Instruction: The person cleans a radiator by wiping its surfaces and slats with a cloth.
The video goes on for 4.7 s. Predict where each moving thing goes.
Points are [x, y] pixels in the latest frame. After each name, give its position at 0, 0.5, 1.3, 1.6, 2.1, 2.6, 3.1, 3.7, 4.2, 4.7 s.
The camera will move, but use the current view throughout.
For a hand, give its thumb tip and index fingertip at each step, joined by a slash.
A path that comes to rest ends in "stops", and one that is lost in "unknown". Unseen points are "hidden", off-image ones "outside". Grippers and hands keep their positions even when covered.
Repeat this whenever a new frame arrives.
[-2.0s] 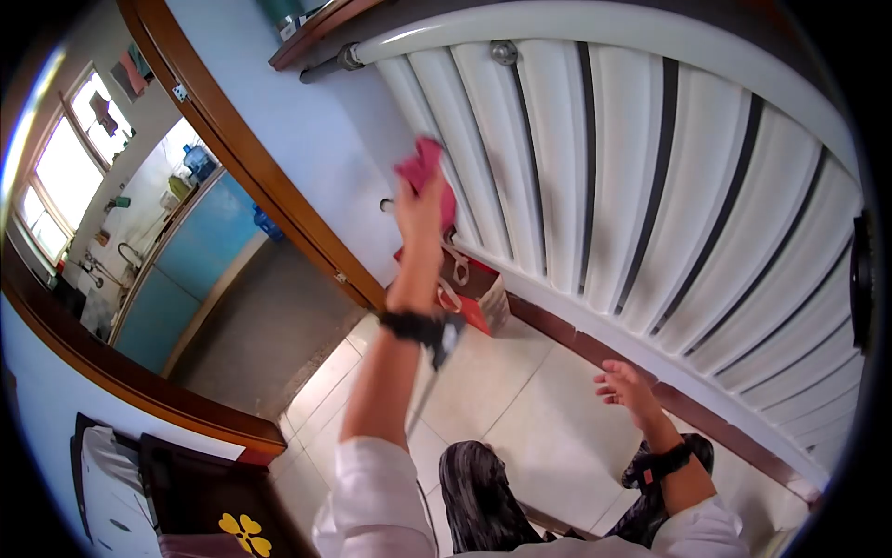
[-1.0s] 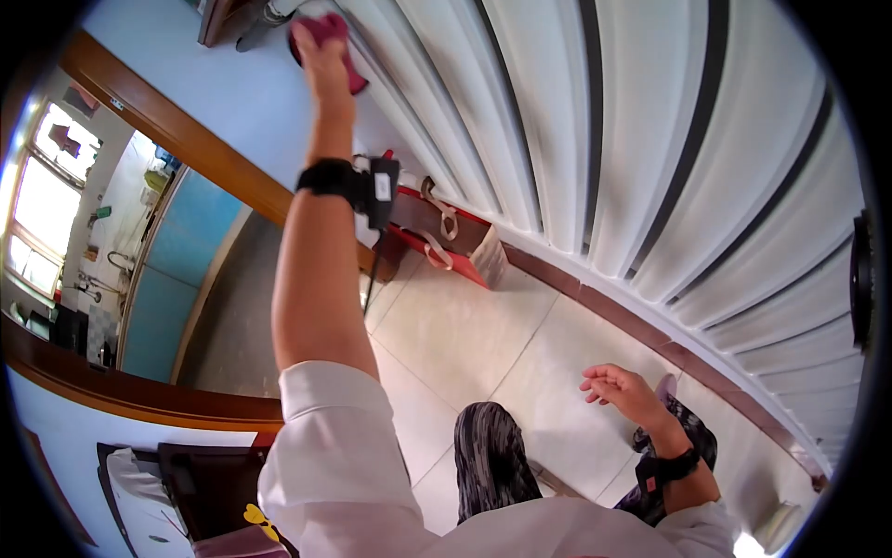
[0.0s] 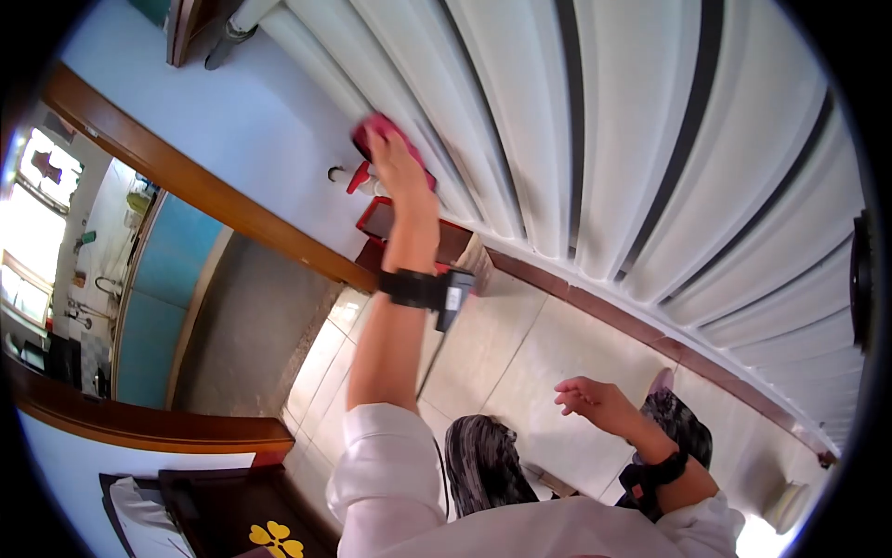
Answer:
pink cloth with black trim: [387, 145] [393, 130] [337, 43] [388, 110] [460, 220] [478, 251] [435, 219] [445, 236] [500, 256] [513, 287]
left hand: [391, 130]/[370, 124] [411, 128]/[369, 108] [368, 33]/[306, 18] [418, 105]/[358, 88] [470, 213]/[436, 196] [473, 246]/[467, 233] [430, 216]/[411, 195] [445, 227]/[445, 203] [503, 259]/[490, 225] [501, 268]/[507, 243]
right hand: [569, 401]/[563, 390] [579, 404]/[573, 395] [573, 414]/[568, 403] [575, 418]/[569, 406] [559, 427]/[553, 415] [536, 443]/[528, 433] [542, 428]/[536, 419] [537, 441]/[531, 434] [533, 446]/[528, 438] [534, 420]/[531, 408]

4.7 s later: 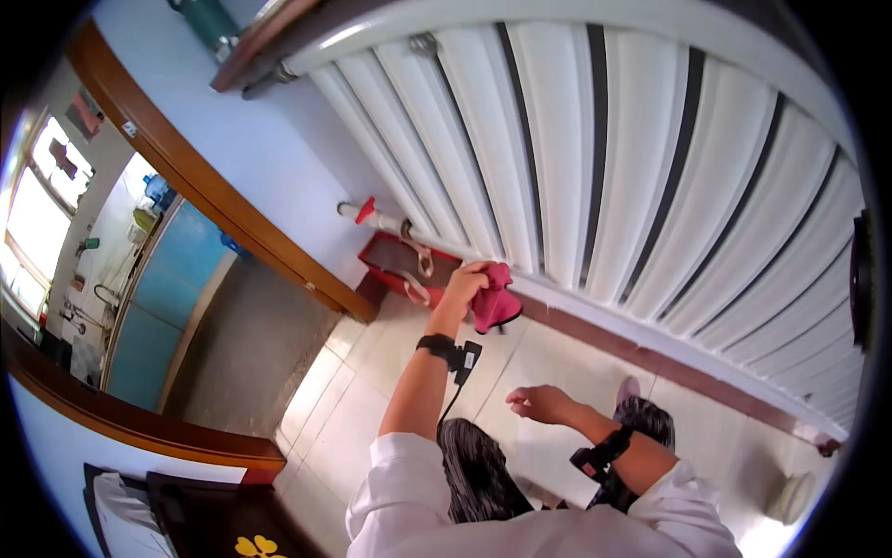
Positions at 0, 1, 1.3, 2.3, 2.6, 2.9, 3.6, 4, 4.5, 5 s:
pink cloth with black trim: [493, 297] [465, 248] [385, 94] [404, 106] [405, 103] [408, 109] [411, 107] [408, 88] [499, 269] [487, 66]
left hand: [483, 281]/[488, 262] [477, 253]/[464, 236] [409, 103]/[391, 77] [418, 107]/[405, 79] [415, 105]/[405, 76] [412, 106]/[402, 79] [418, 104]/[405, 80] [430, 87]/[410, 60] [507, 261]/[500, 246] [494, 57]/[461, 30]
right hand: [515, 409]/[512, 401] [514, 422]/[510, 417] [517, 424]/[513, 419] stops

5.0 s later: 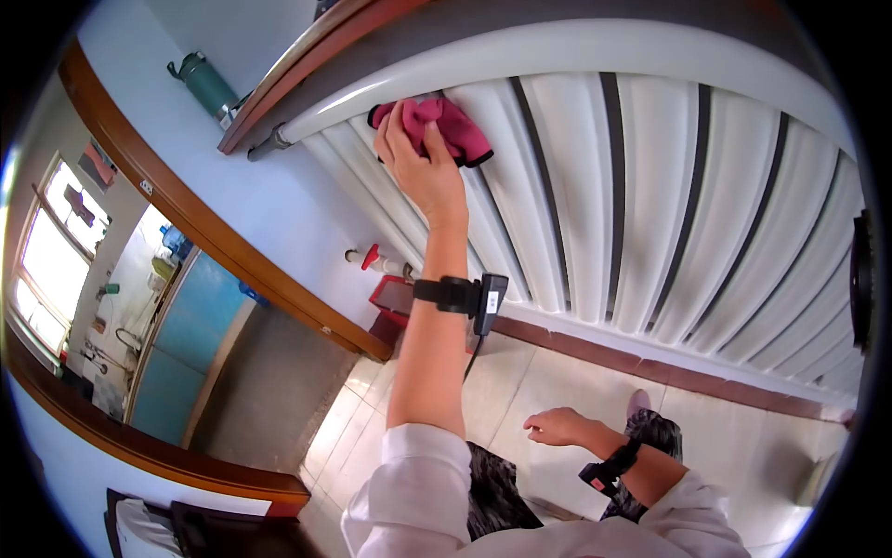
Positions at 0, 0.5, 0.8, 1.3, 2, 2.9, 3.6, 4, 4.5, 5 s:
pink cloth with black trim: [432, 130] [420, 127] [456, 195] [442, 154] [439, 155] [460, 197] [501, 274] [502, 298] [539, 373] [447, 261]
left hand: [436, 121]/[406, 102] [421, 110]/[387, 109] [448, 168]/[423, 172] [427, 125]/[409, 137] [427, 129]/[401, 141] [470, 177]/[433, 180] [521, 270]/[479, 259] [519, 306]/[496, 283] [522, 359]/[543, 360] [461, 350]/[463, 341]
right hand: [533, 435]/[529, 428] [535, 439]/[531, 431] [531, 448]/[527, 440] [532, 447]/[527, 439] [537, 442]/[533, 432] [539, 432]/[535, 422] [534, 457]/[533, 452] [529, 448]/[527, 440] [542, 391]/[557, 354] [472, 272]/[440, 267]

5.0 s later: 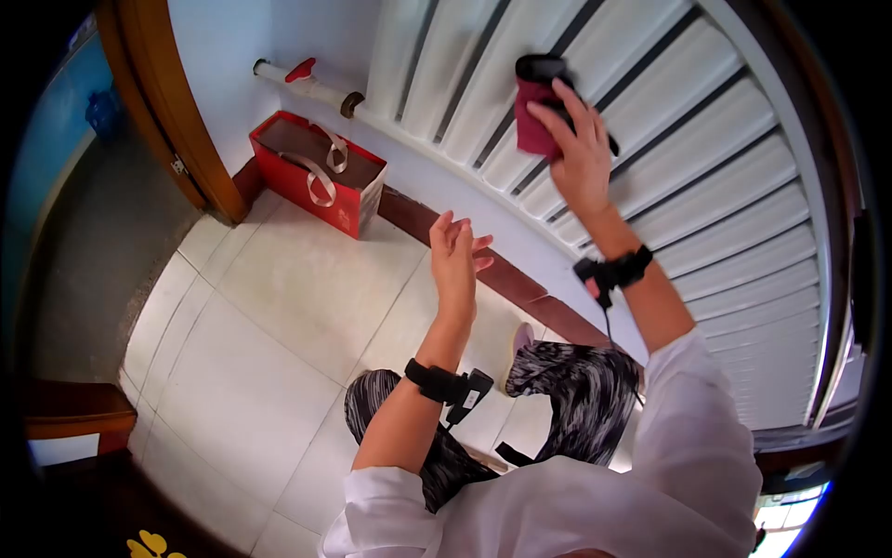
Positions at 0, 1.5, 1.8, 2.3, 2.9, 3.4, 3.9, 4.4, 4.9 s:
pink cloth with black trim: [545, 107] [445, 175] [482, 199] [479, 202] [417, 147] [558, 300] [539, 245] [653, 334] [634, 328]
left hand: [467, 226]/[454, 214] [467, 235]/[458, 217] [464, 236]/[455, 220] [463, 240]/[449, 222] [441, 227]/[407, 211] [447, 234]/[413, 217] [461, 225]/[430, 210] [459, 236]/[432, 219] [461, 240]/[437, 222]
right hand: [562, 139]/[538, 109] [463, 192]/[445, 182] [499, 214]/[480, 204] [496, 217]/[477, 207] [427, 173]/[425, 167] [559, 304]/[551, 295] [551, 246]/[550, 240] [648, 336]/[652, 339] [634, 330]/[640, 332]

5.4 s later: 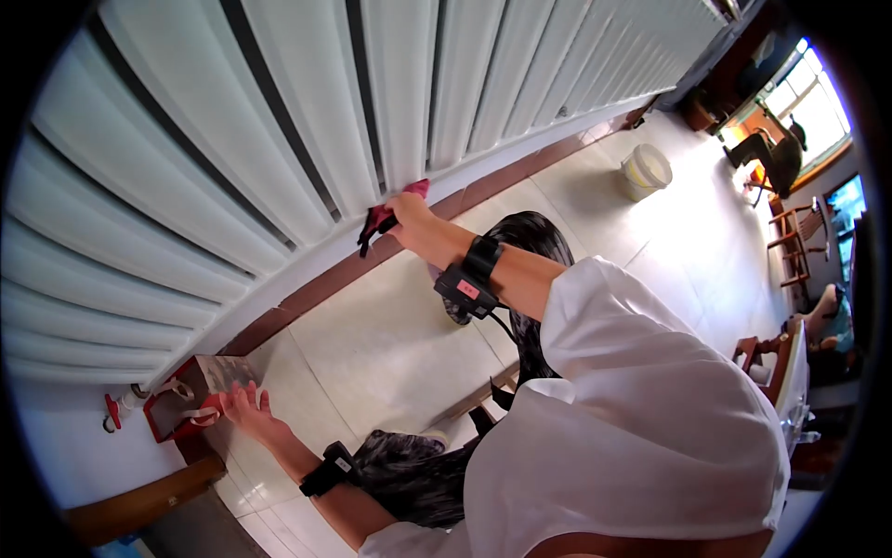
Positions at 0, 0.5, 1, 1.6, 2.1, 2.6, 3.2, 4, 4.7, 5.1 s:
pink cloth with black trim: [392, 212] [518, 152] [506, 176] [487, 172] [485, 171] [484, 181] [488, 168] [478, 172] [462, 181] [463, 179]
left hand: [236, 391]/[223, 390] [246, 396]/[233, 399] [278, 477]/[250, 471] [303, 470]/[280, 461] stops
right hand: [399, 217]/[401, 208] [515, 147]/[516, 142] [512, 167]/[510, 158] [489, 152]/[488, 158] [486, 155]/[487, 159] [489, 165]/[488, 164] [488, 149]/[486, 150] [476, 153]/[471, 157] [464, 157]/[460, 161] [463, 154]/[463, 159]

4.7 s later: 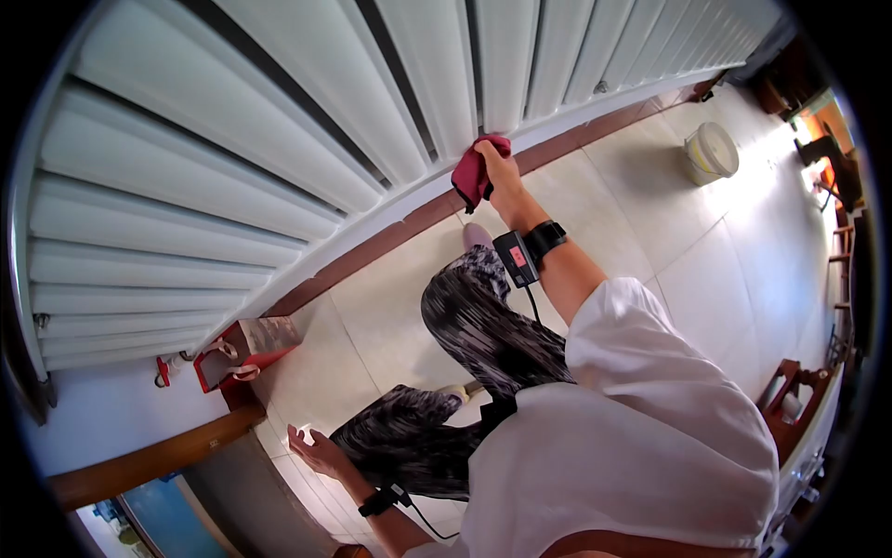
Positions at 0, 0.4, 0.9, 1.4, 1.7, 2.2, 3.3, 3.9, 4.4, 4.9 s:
pink cloth with black trim: [477, 170] [476, 169] [478, 170] [499, 194] [476, 178] [474, 175] [435, 199] [444, 221] [399, 218] [408, 213]
right hand: [478, 144]/[476, 148] [476, 141]/[477, 146] [476, 146]/[476, 150] [493, 170]/[491, 169] [470, 155]/[470, 156] [470, 151]/[473, 157] [431, 170]/[431, 171] [429, 195]/[431, 198] [396, 188]/[398, 191] [409, 184]/[411, 186]

